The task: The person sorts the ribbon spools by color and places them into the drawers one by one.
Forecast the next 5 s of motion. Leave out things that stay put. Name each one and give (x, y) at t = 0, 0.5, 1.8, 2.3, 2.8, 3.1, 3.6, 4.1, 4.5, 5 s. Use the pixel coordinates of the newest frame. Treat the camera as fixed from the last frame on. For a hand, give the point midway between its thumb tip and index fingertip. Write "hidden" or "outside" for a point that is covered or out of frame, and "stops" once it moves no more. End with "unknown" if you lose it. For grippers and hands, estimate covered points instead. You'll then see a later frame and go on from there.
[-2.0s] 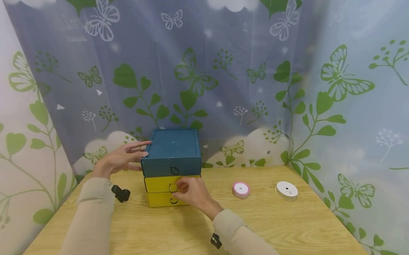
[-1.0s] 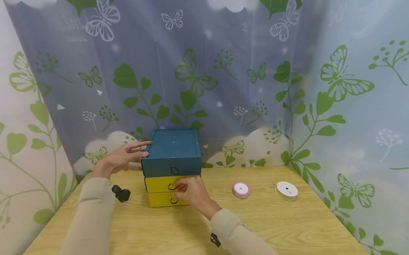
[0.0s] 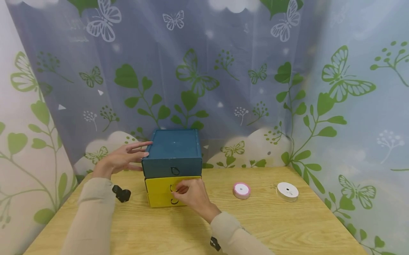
yellow drawer with black loop handle: (168, 186) (168, 190) (170, 198) (169, 201) stops
right hand: (175, 189) (175, 193) (173, 213) (173, 221) (173, 227) (173, 229) (172, 229) (185, 204) (205, 183) (220, 180)

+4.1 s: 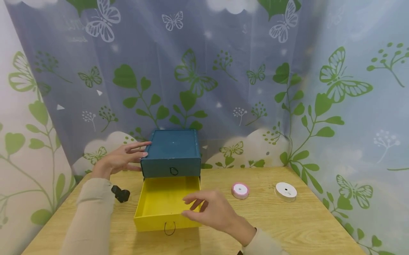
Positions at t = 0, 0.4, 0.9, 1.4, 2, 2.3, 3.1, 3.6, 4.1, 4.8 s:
pink ribbon spool: (240, 191) (240, 191) (240, 191) (240, 191) (239, 189) (238, 190) (233, 188) (227, 186) (220, 186) (200, 187)
right hand: (184, 204) (204, 183) (219, 180) (230, 182) (234, 187) (234, 189) (228, 188) (223, 187) (215, 187) (196, 189)

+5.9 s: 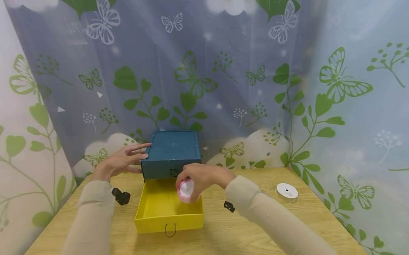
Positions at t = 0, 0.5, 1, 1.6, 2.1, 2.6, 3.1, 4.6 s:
pink ribbon spool: (186, 191) (183, 193) (181, 194) (186, 202) stops
right hand: (185, 192) (182, 196) (180, 196) (182, 193) (184, 194) (184, 203) (184, 213) (180, 230)

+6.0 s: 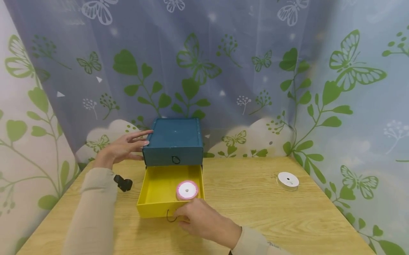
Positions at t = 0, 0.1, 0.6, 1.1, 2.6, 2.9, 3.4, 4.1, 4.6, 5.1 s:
yellow drawer with black loop handle: (169, 192) (169, 192) (170, 191) (170, 189) (170, 186) (170, 184) (170, 182) (169, 180) (169, 177) (170, 174)
right hand: (178, 217) (178, 218) (177, 213) (177, 206) (177, 196) (177, 193) (177, 189) (177, 184) (178, 181) (178, 177)

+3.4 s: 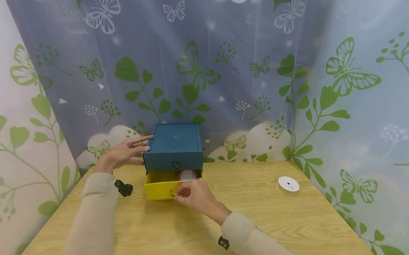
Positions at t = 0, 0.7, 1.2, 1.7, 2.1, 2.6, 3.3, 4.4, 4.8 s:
yellow drawer with black loop handle: (170, 187) (170, 185) (170, 182) (170, 179) stops
right hand: (177, 193) (177, 189) (178, 185) (178, 181) (178, 181) (182, 185) (180, 191) stops

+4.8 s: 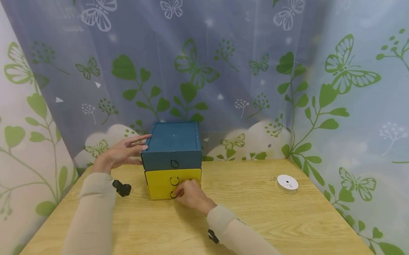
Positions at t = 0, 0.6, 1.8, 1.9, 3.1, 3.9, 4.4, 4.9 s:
yellow drawer with black loop handle: (169, 193) (168, 193) (170, 203) (170, 203) (171, 210) stops
right hand: (177, 193) (176, 194) (175, 216) (175, 217) (171, 231) (174, 229) (192, 204) (224, 180)

